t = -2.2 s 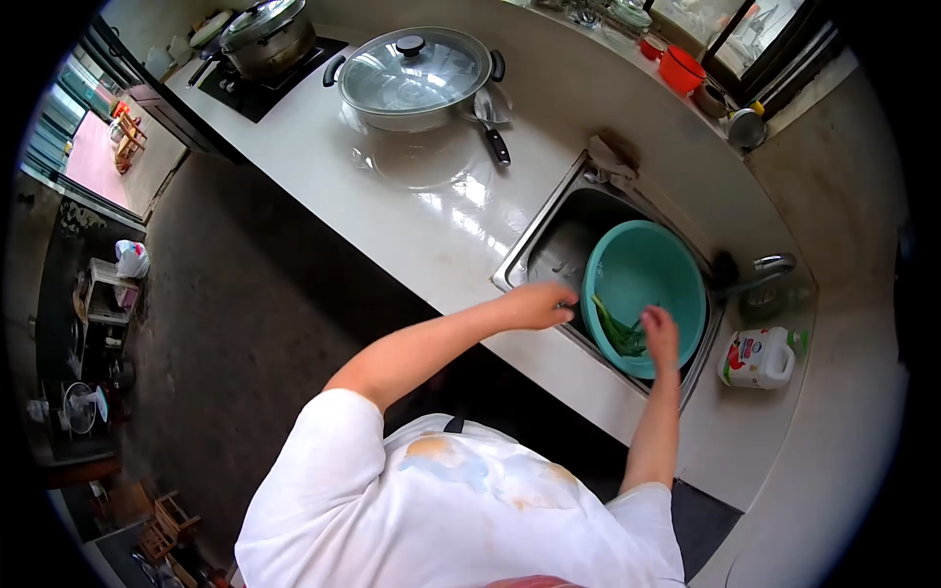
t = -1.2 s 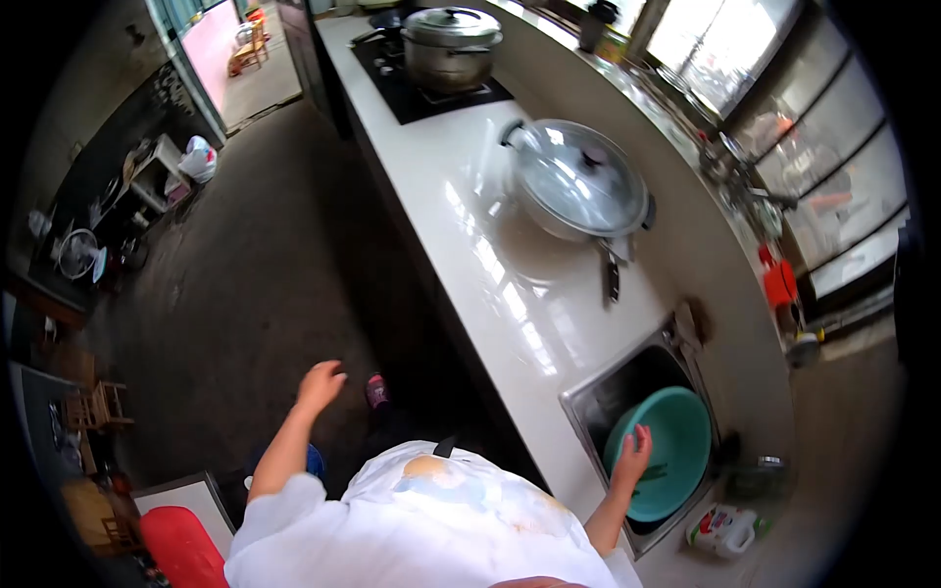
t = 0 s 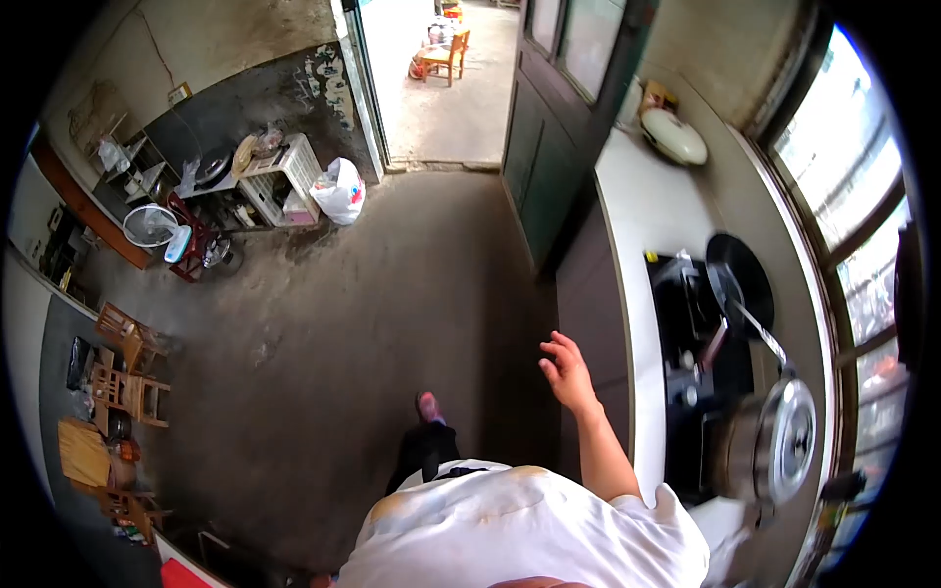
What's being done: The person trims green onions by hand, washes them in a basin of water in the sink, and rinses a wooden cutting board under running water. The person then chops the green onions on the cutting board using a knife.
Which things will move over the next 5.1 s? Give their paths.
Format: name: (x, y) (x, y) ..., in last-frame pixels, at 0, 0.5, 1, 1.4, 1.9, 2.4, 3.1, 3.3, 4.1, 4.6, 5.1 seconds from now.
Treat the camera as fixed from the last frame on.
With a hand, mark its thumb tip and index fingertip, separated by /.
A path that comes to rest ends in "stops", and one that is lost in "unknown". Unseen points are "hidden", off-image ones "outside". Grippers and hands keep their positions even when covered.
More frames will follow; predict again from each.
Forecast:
wooden cutting board: hidden hidden hidden (612, 43) (612, 43) (612, 43) (615, 42) (615, 44) (609, 14) (567, 23) (499, 27)
left hand: (332, 552)/(335, 557) (356, 192)/(355, 191) (362, 215)/(362, 219) (395, 84)/(395, 87) (425, 74)/(424, 76) (466, 39)/(467, 40) (518, 45)/(517, 47) (522, 45)/(522, 48) (556, 37)/(558, 40) (578, 18)/(579, 24) (533, 20)/(531, 25)
right hand: (544, 362)/(546, 346) (551, 218)/(554, 210) (496, 79)/(496, 75) (485, 47)/(486, 45) (519, 26)/(521, 24) (565, 25)/(571, 24) (619, 40)/(623, 36) (620, 40)/(622, 38) (601, 7)/(604, 7) (544, 9)/(548, 13) (473, 8)/(471, 11)

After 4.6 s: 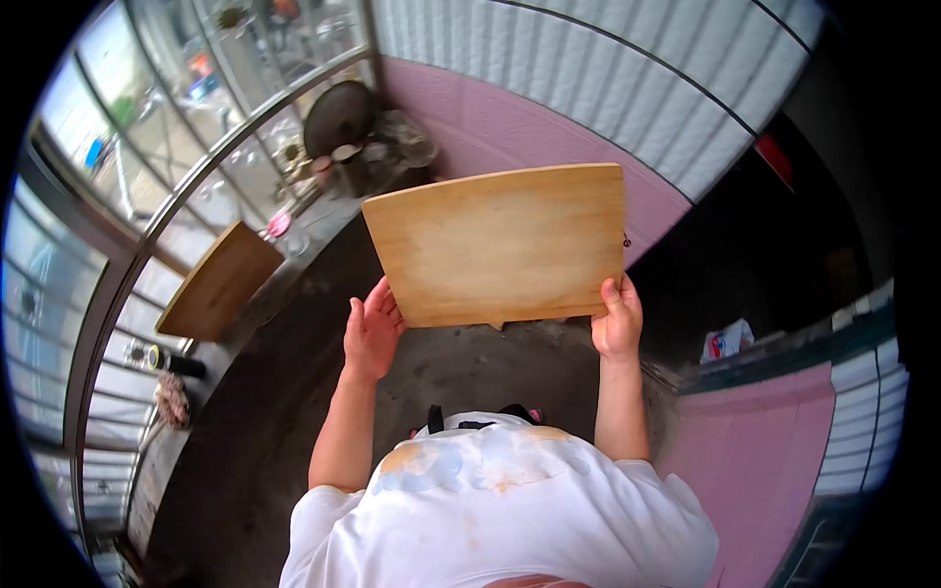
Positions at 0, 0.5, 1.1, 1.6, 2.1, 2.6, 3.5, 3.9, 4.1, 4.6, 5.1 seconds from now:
wooden cutting board: (503, 247) (709, 301) (768, 292) (765, 215) (770, 185) (752, 137) (719, 90) (704, 72) (692, 61) (671, 47) (656, 41)
left hand: (350, 296)/(392, 274) (653, 269)/(659, 261) (758, 214)/(771, 222) (742, 181)/(743, 189) (763, 160)/(762, 160) (748, 125)/(744, 124) (722, 84)/(717, 82) (705, 66)/(700, 65) (695, 58)/(690, 57) (679, 45)/(673, 44) (667, 38)/(661, 37)
right hand: (612, 281)/(603, 265) (770, 347)/(771, 332) (810, 324)/(813, 320) (800, 238)/(797, 239) (797, 203)/(796, 206) (752, 129)/(748, 117) (733, 94)/(733, 91) (728, 90)/(727, 90) (728, 89)/(727, 91) (690, 52)/(687, 51) (648, 28)/(645, 25)

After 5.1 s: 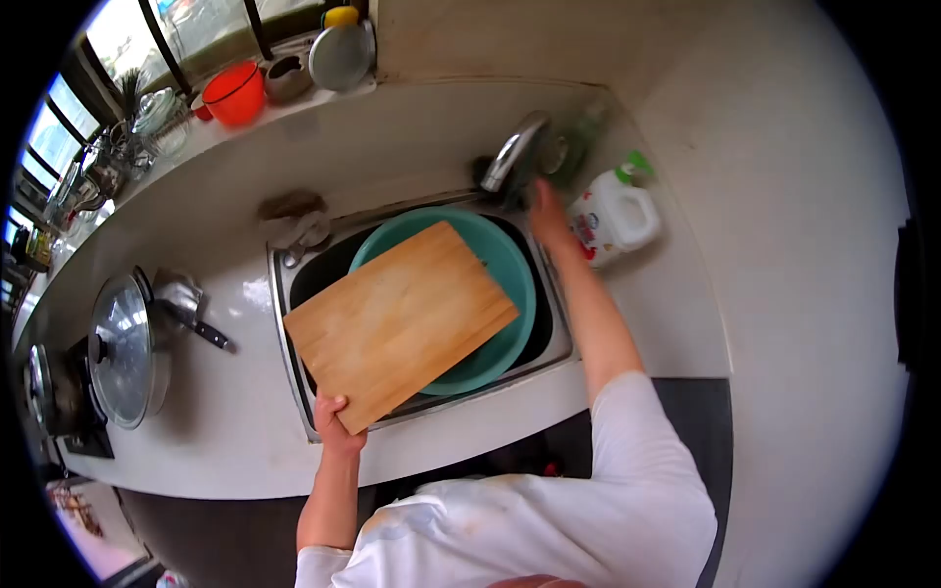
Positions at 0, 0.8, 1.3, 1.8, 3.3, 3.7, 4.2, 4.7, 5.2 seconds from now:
wooden cutting board: (400, 323) (403, 297) (403, 322) (419, 323) (431, 318) (475, 295) (409, 320) (386, 352) (373, 362)
left hand: (341, 398)/(338, 359) (355, 364)/(348, 333) (367, 373)/(361, 343) (371, 376)/(368, 347) (411, 296)/(439, 288) (404, 311)/(400, 305) (342, 361)/(338, 341) (312, 399)/(315, 380) (292, 411)/(303, 397)
right hand: (537, 202)/(539, 178) (476, 237)/(489, 200) (387, 308)/(398, 267) (394, 305)/(390, 268) (476, 375)/(451, 352) (543, 291)/(536, 267) (548, 205)/(539, 207) (543, 162)/(522, 159) (571, 228)/(541, 220)

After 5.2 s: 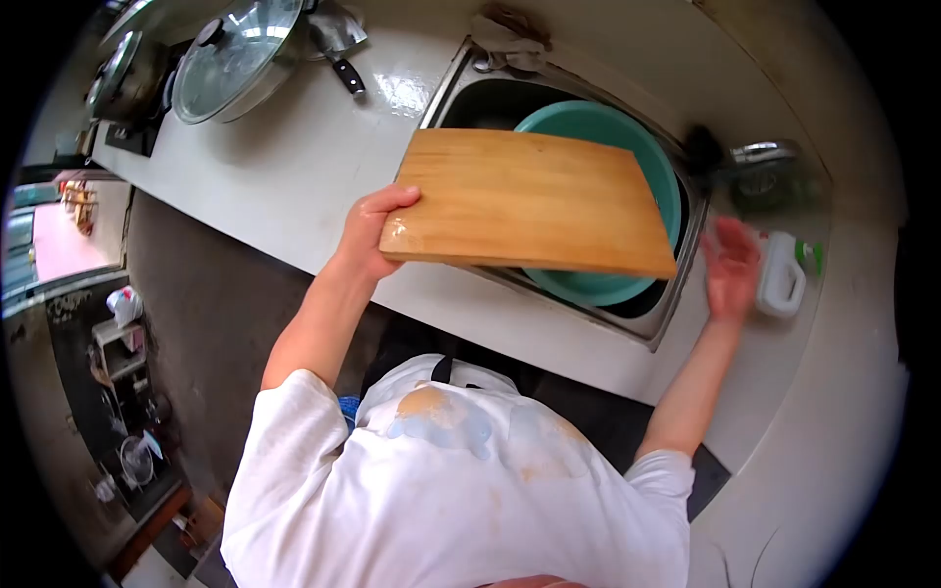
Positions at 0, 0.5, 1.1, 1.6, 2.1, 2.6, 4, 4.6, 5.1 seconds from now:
wooden cutting board: (526, 203) (390, 237) (341, 220) (337, 213) stops
bunch of green onions: (600, 231) (600, 231) (600, 231) (560, 240) (542, 240) (550, 223) (547, 199) (533, 201) (517, 131)
left hand: (409, 187)/(427, 183) (275, 231)/(302, 218) (258, 195)/(274, 196) (254, 205)/(254, 195) (392, 208)/(399, 192) (592, 207)/(600, 203) (615, 197)/(615, 170) (597, 202)/(603, 201) (607, 83)/(617, 86)
right hand: (756, 248)/(736, 219) (500, 265)/(480, 253) (416, 263)/(419, 262) (534, 243)/(539, 210) (538, 249)/(535, 234) (571, 242)/(563, 212) (583, 241)/(601, 191) (578, 215)/(584, 195) (624, 236)/(632, 209)

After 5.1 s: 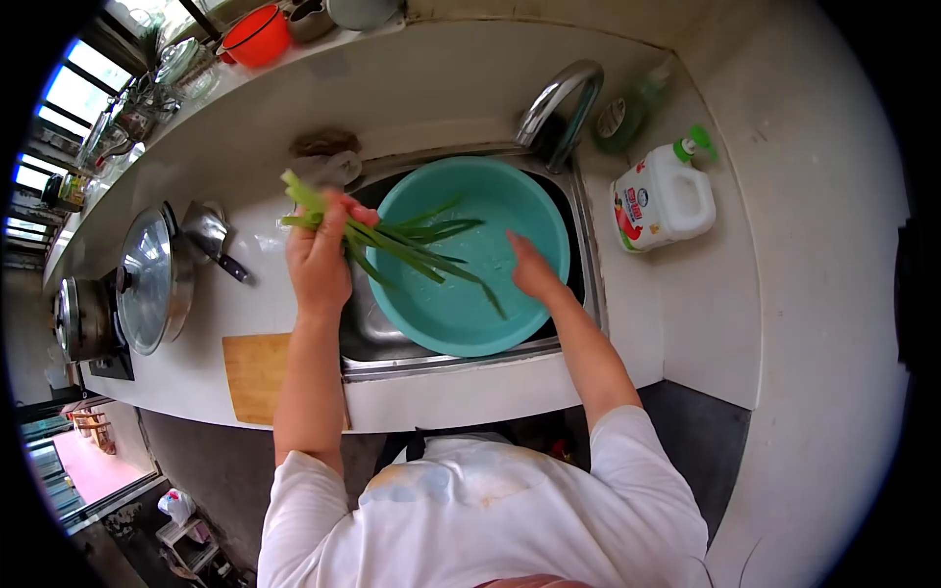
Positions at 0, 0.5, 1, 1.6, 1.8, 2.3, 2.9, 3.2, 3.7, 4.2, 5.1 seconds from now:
bunch of green onions: (375, 235) (478, 229) (499, 220) (472, 182) (458, 181) (445, 214) (400, 253) (401, 272) (406, 302) (377, 281) (422, 279)
left hand: (330, 208)/(341, 201) (496, 214)/(499, 205) (514, 204)/(516, 201) (471, 154)/(477, 151) (453, 152)/(461, 147) (451, 199)/(460, 190) (409, 190)/(420, 195) (418, 219)/(418, 230) (414, 260)/(398, 275) (354, 214)/(358, 225) (440, 253)/(456, 213)
right hand: (516, 263)/(508, 235) (574, 142)/(573, 112) (592, 162)/(591, 133) (577, 157)/(589, 130) (566, 144)/(578, 114) (447, 253)/(454, 178) (412, 271)/(414, 261) (409, 287)/(415, 284) (412, 310)/(417, 306) (422, 269)/(417, 267) (416, 221)/(420, 179)

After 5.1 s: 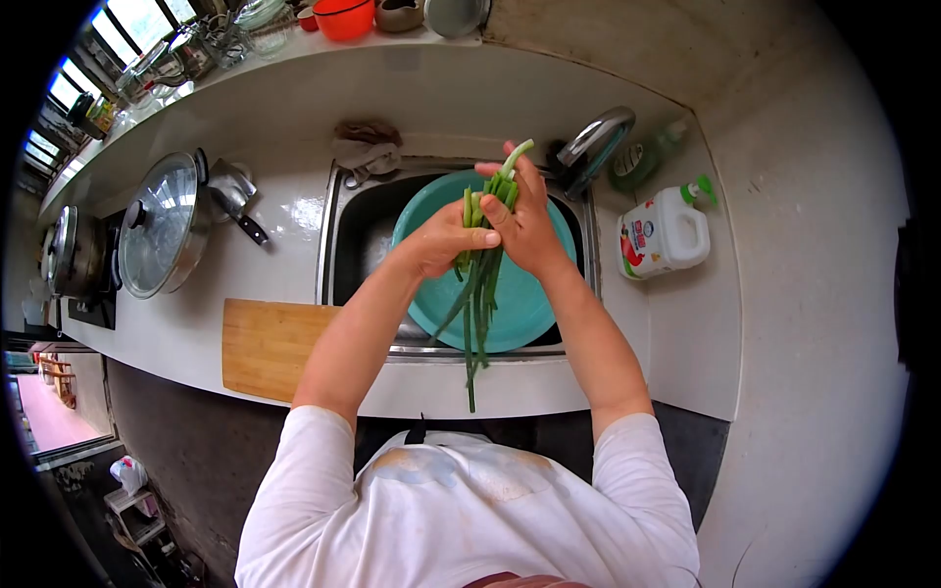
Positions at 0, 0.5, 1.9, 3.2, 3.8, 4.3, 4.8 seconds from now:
bunch of green onions: (484, 250) (466, 215) (497, 256) (483, 267) (451, 283) (309, 341) (211, 390)
left hand: (495, 235)/(508, 207) (474, 189)/(477, 192) (505, 243)/(511, 230) (502, 276)/(505, 254) (462, 303)/(464, 286) (319, 359)/(322, 331) (220, 398)/(220, 381)
right hand: (482, 203)/(486, 171) (461, 261)/(457, 238) (495, 203)/(498, 184) (501, 243)/(494, 226) (512, 223)/(494, 221) (343, 261)/(341, 230) (257, 239)/(251, 202)

